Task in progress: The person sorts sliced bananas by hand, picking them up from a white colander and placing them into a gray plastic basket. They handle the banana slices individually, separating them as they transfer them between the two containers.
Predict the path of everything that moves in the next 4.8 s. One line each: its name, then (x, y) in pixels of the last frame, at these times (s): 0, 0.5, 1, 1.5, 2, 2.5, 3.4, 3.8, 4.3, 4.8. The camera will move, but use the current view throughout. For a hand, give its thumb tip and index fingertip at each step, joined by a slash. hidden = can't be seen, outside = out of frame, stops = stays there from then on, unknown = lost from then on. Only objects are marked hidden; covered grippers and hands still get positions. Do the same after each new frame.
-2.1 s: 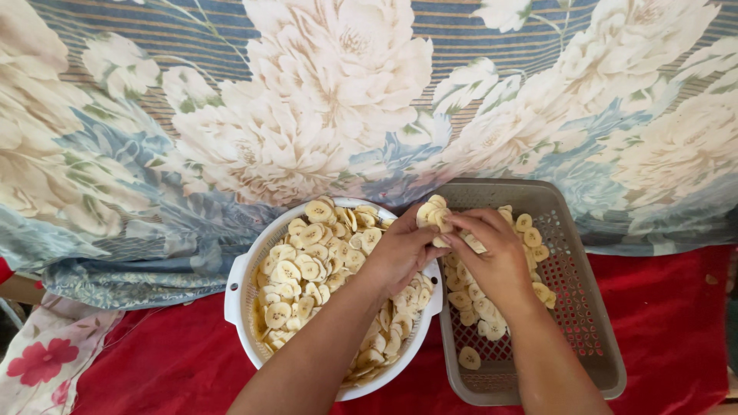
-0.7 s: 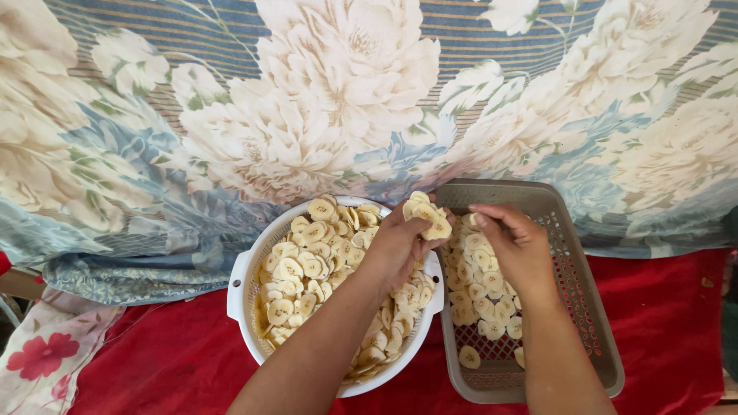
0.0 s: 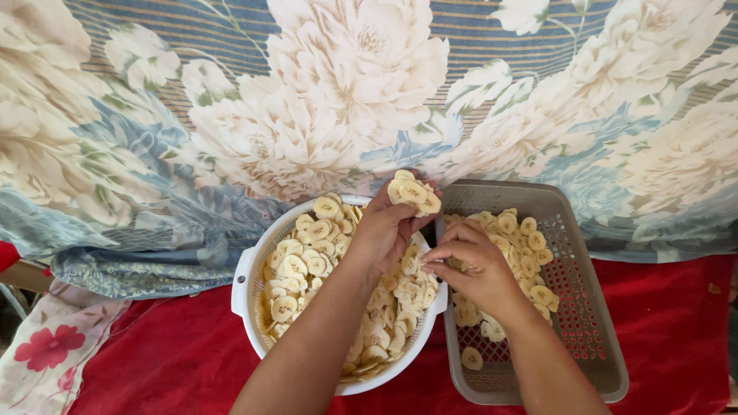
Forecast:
clump of banana slices: (413, 194) (424, 200) (441, 212) (444, 217) (437, 210) (439, 211) (453, 215) (456, 220) (444, 215) (444, 221)
left hand: (413, 205)/(415, 171) (421, 211)/(431, 182) (443, 233)/(444, 201) (450, 233)/(452, 202) (446, 225)/(448, 204) (436, 224)/(446, 198) (451, 247)/(453, 190) (448, 229)/(459, 204) (433, 217)/(442, 198) (433, 216)/(445, 203)
right hand: (425, 270)/(426, 259) (437, 260)/(434, 249) (445, 225)/(455, 211) (495, 212)/(496, 191) (479, 222)/(479, 206) (456, 239)/(456, 217) (462, 226)/(465, 213) (487, 216)/(490, 205) (458, 233)/(466, 211) (465, 224)/(463, 212)

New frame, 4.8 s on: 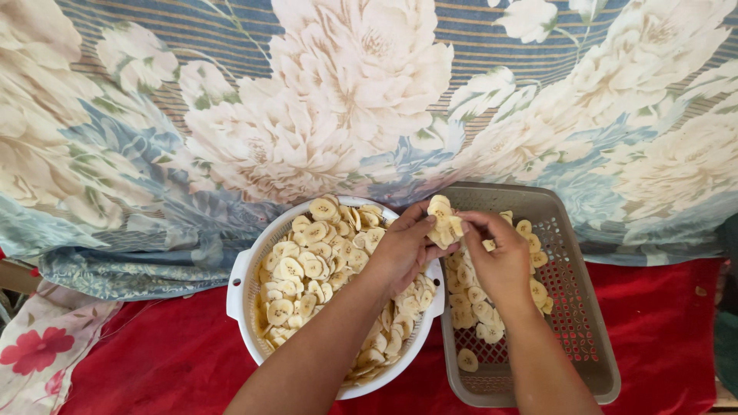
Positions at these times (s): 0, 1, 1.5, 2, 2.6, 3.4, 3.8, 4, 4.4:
clump of banana slices: (444, 222) (445, 223) (444, 222) (445, 225) (451, 240) (437, 226) (437, 222) (438, 222) (431, 213)
left hand: (433, 217)/(445, 205) (449, 232)/(453, 205) (454, 232)/(455, 212) (438, 221)/(448, 220) (454, 239)/(460, 227) (433, 232)/(441, 210) (432, 227)/(437, 201) (432, 225)/(437, 199) (425, 212)/(428, 190)
right hand: (465, 226)/(463, 214) (461, 226)/(459, 211) (457, 231)/(455, 213) (492, 219)/(489, 202) (472, 223)/(471, 204) (469, 226)/(467, 214) (443, 244)/(445, 225) (444, 247)/(446, 231) (503, 218)/(510, 208)

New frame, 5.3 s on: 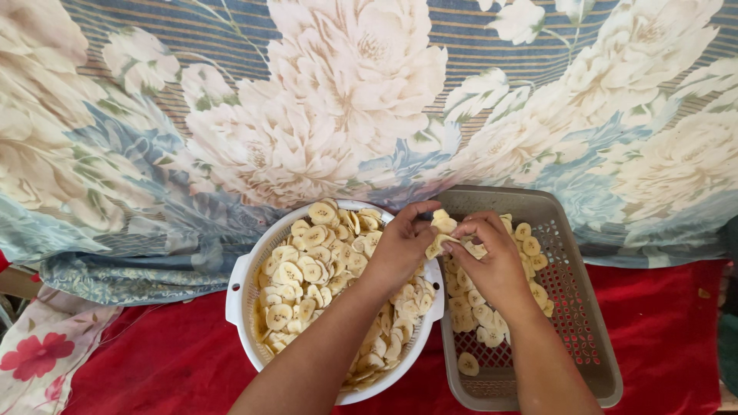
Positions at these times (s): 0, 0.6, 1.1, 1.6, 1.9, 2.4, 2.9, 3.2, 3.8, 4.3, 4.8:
left hand: (434, 231)/(438, 207) (424, 218)/(430, 205) (430, 223)/(435, 209) (439, 231)/(444, 215) (445, 239)/(452, 225) (431, 221)/(436, 217) (451, 240)/(453, 233) (448, 234)/(443, 225) (431, 222)/(443, 211) (432, 220)/(445, 198) (434, 214)/(435, 190)
right hand: (446, 246)/(456, 234) (481, 226)/(485, 212) (457, 231)/(453, 218) (466, 233)/(468, 214) (454, 243)/(462, 225) (495, 225)/(500, 218) (464, 237)/(461, 225) (516, 217)/(516, 206) (489, 224)/(485, 220) (452, 241)/(449, 234) (515, 216)/(526, 210)

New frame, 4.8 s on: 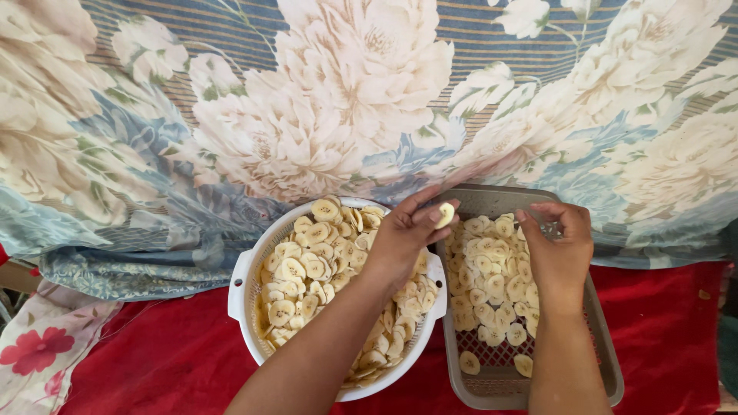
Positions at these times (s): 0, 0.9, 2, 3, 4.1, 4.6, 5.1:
clump of banana slices: hidden hidden (459, 212) (459, 214) (462, 222) (460, 223) (484, 240)
left hand: (438, 212)/(439, 188) (325, 212)/(339, 190) (449, 221)/(451, 215) (444, 218)/(453, 209) (446, 225)/(455, 218) (449, 228)/(457, 221) (474, 245)/(475, 240)
right hand: (518, 215)/(529, 209) (534, 216)/(543, 212) (461, 237)/(464, 220) (460, 238)/(469, 216) (471, 242)/(477, 220) (532, 212)/(529, 205) (494, 241)/(492, 226)

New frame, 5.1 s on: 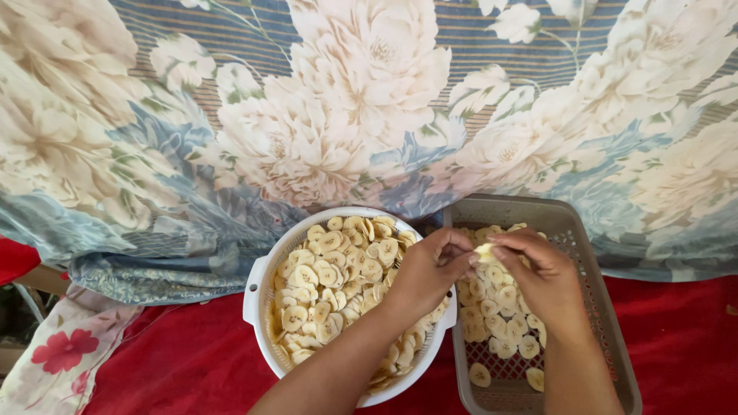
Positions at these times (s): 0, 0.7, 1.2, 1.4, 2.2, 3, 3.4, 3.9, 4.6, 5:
clump of banana slices: hidden hidden (346, 255) (345, 262) (457, 232) (454, 236) (458, 231) (466, 230) (469, 227) (463, 228)
left hand: (475, 257)/(477, 252) (336, 250)/(334, 234) (343, 276)/(350, 251) (341, 275)/(347, 255) (447, 230)/(462, 223) (445, 235)/(458, 227) (441, 226)/(455, 215) (447, 229)/(463, 219) (462, 245)/(467, 217) (459, 242)/(464, 220)
right hand: (496, 253)/(494, 239) (553, 230)/(545, 231) (544, 228)/(537, 229) (536, 231)/(529, 230) (466, 257)/(463, 237) (464, 255)/(464, 241) (537, 225)/(536, 224) (492, 239)/(490, 225) (475, 243)/(484, 223) (475, 240)/(474, 226)

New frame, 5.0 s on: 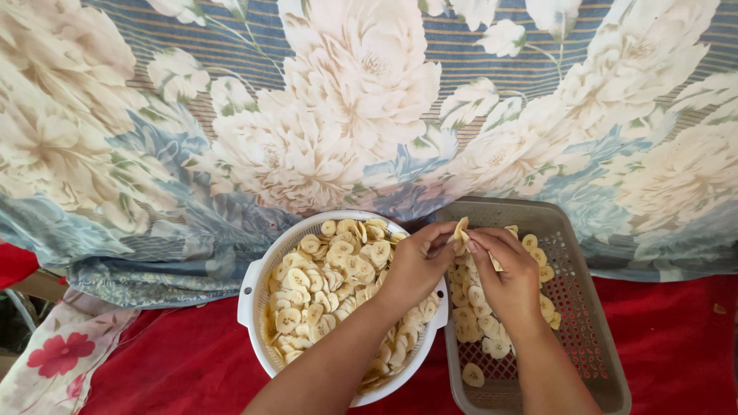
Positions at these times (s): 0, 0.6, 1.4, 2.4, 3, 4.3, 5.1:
clump of banana slices: (460, 233) (461, 244) (466, 238) (471, 247) (454, 235) hidden hidden
left hand: (456, 247)/(462, 225) (451, 240)/(461, 232) (454, 255)/(463, 217) (467, 269)/(470, 215) (444, 238)/(439, 209) (309, 251)/(322, 235) (450, 246)/(454, 235)
right hand: (472, 245)/(471, 231) (499, 234)/(507, 221) (465, 249)/(471, 234) (477, 254)/(482, 237) (527, 235)/(528, 231) (514, 236)/(510, 233) (454, 266)/(451, 240)

